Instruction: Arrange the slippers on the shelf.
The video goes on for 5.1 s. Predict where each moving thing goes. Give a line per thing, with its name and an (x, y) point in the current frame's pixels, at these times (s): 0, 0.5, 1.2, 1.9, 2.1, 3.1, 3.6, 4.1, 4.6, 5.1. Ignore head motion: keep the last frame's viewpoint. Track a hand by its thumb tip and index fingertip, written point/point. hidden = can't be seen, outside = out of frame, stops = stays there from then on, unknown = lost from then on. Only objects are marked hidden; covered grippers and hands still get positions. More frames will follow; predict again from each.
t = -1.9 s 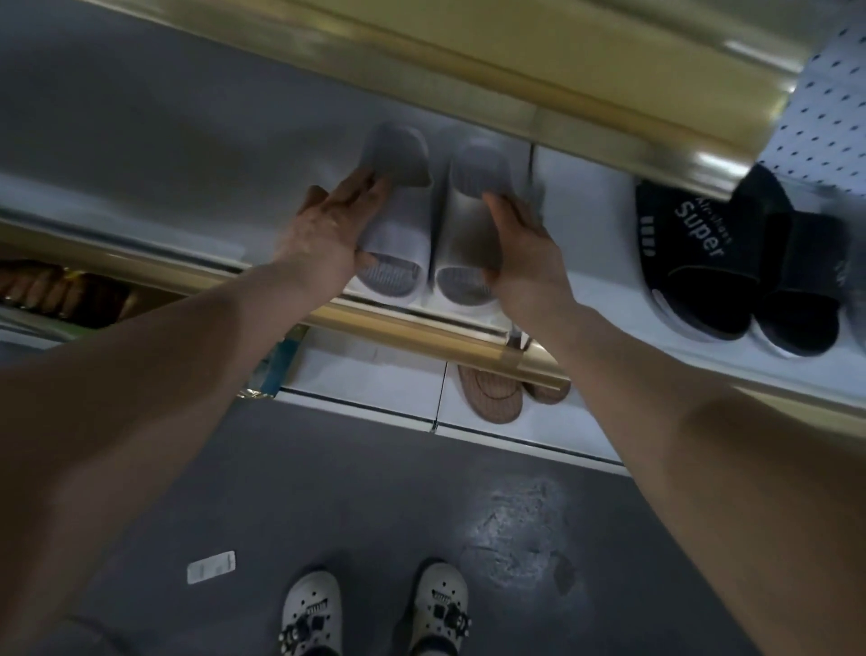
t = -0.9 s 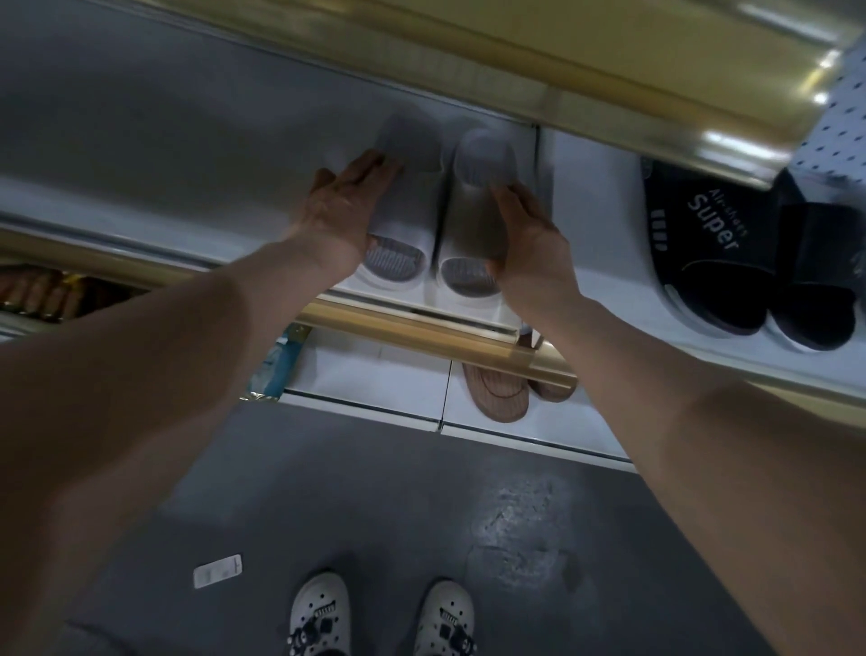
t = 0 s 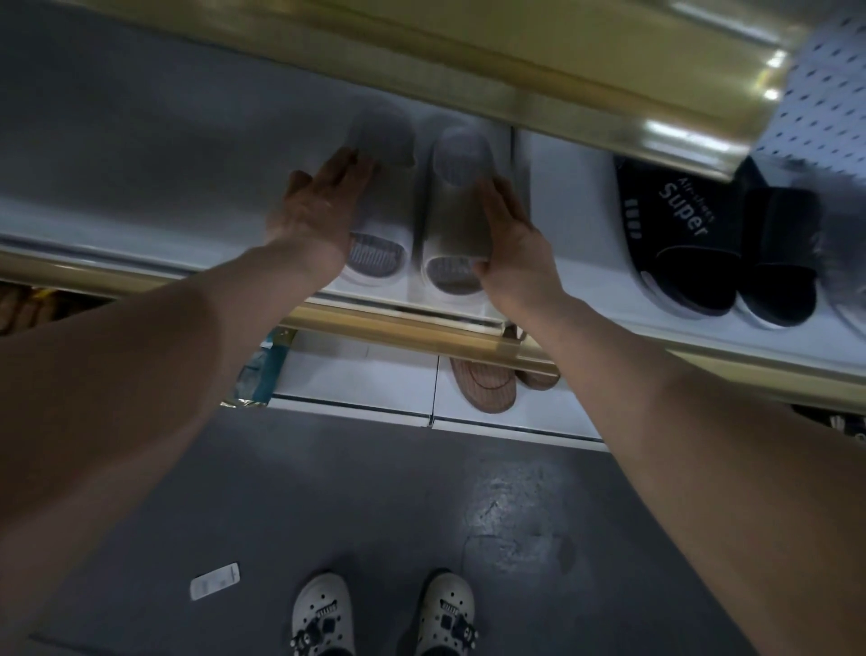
black Super slide: (685, 230) (685, 230) (685, 230) (690, 218) (676, 223) (665, 208) (655, 215) stops
black Super slide: (779, 243) (779, 243) (779, 243) (762, 230) (746, 227) (730, 229) stops
light gray embossed slide: (844, 257) (844, 257) (844, 257) (844, 257) (844, 257) (844, 257) (844, 257) (863, 264) outside outside
left hand: (337, 229)/(367, 156) (422, 267)/(438, 212) (641, 313)/(674, 254) (660, 263)/(722, 167) (639, 246)/(708, 164) (729, 238)/(748, 151) outside outside outside outside
right hand: (485, 254)/(478, 177) (537, 291)/(530, 226) (712, 334)/(727, 259) (781, 281)/(822, 190) (791, 265)/(802, 182) (834, 276)/(858, 191) outside outside outside outside

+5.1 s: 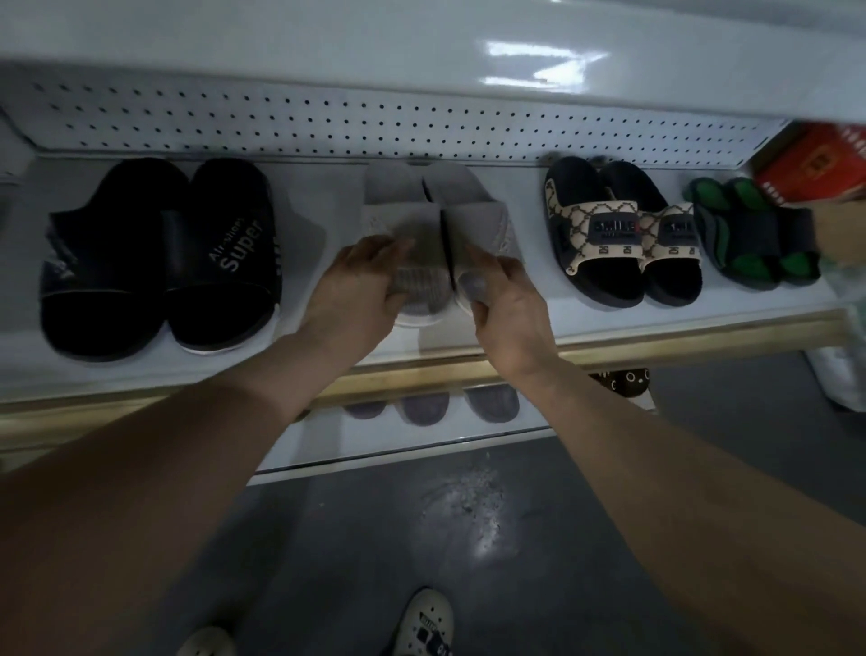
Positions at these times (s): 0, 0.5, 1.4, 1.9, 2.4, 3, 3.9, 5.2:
light gray embossed slide: (405, 241) (379, 251) hidden hidden hidden hidden hidden hidden
light gray embossed slide: (478, 237) (457, 248) hidden hidden hidden hidden hidden hidden
brown corduroy slipper: (216, 443) (216, 443) (211, 420) (213, 416) (211, 407) (210, 409) (213, 403) (218, 396)
brown corduroy slipper: (264, 416) (264, 416) (252, 393) (260, 377) (273, 391) (274, 389) (283, 376) (272, 365)
gray plush rabbit slipper: (365, 408) (365, 408) (365, 408) (365, 408) (365, 408) (365, 408) (365, 408) (361, 376)
gray plush rabbit slipper: (424, 407) (424, 407) (424, 407) (424, 407) (424, 407) (424, 407) (424, 407) (410, 377)
left hand: (394, 298)/(405, 243) (323, 420)/(356, 398) (218, 424)/(215, 396) (230, 408)/(213, 381) (227, 420)/(221, 368) (227, 428)/(209, 364) (236, 416)/(214, 363) (364, 389)/(356, 350)
right hand: (486, 303)/(471, 242) (376, 419)/(372, 390) (287, 430)/(290, 406) (264, 406)/(288, 384) (255, 420)/(297, 392) (257, 418)/(293, 394) (262, 409)/(297, 385) (387, 405)/(419, 368)

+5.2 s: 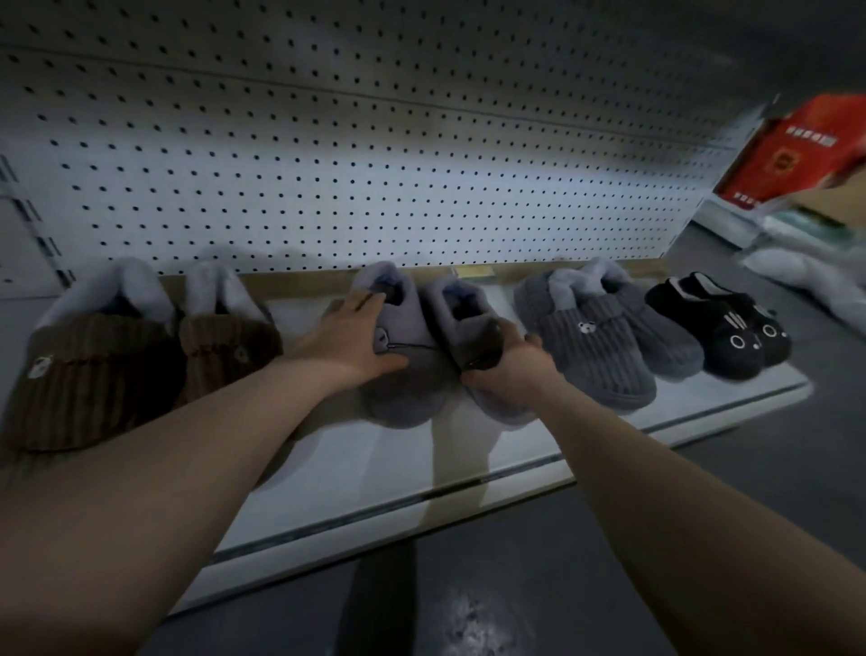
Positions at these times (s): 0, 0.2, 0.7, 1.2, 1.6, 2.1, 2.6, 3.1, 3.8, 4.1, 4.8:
gray plush rabbit slipper: (476, 345) (477, 345) (471, 337) (469, 337) (484, 339) (475, 336) (475, 336) (475, 336) (475, 336) (475, 336) (468, 325)
gray corduroy slipper: (649, 322) (649, 322) (649, 322) (649, 322) (649, 322) (631, 299) (626, 311) (630, 309) (640, 304) (652, 319) (652, 319)
left hand: (409, 358)/(384, 298) (422, 369)/(389, 303) (425, 380)/(396, 311) (431, 363)/(407, 306) (497, 317)/(482, 302) (601, 341)/(596, 289) (639, 406)/(627, 315) (638, 398)/(624, 311) (629, 383)/(617, 308) (509, 334)/(496, 285) (433, 343)/(396, 303)
right hand: (457, 379)/(495, 320) (457, 377)/(505, 327) (462, 362)/(500, 322) (464, 358)/(498, 319) (526, 320)/(545, 295) (637, 327)/(642, 298) (653, 360)/(670, 324) (650, 358)/(664, 324) (652, 338)/(666, 314) (553, 322)/(556, 290) (463, 329)/(481, 292)

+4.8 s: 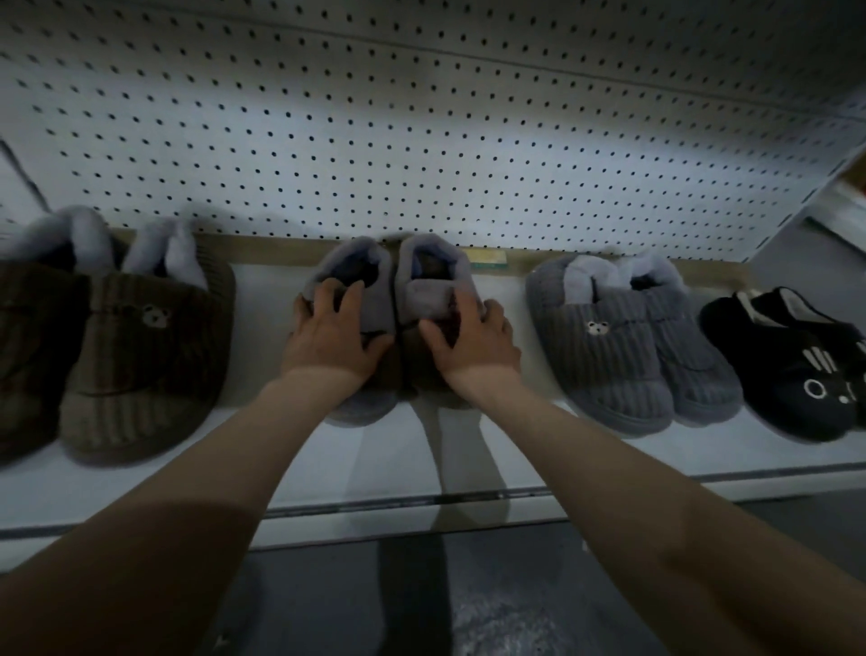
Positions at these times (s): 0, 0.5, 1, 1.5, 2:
gray plush rabbit slipper: (438, 318) (441, 332) stops
gray corduroy slipper: (685, 341) (685, 341) (685, 341) (680, 322) (677, 331)
left hand: (388, 334)/(356, 282) (389, 342)/(357, 298) (418, 334)/(402, 287) (631, 398)/(622, 317) (636, 425)/(635, 323)
right hand: (425, 322)/(460, 281) (417, 329)/(436, 296) (480, 315)/(492, 276) (688, 381)/(706, 328) (679, 402)/(708, 354)

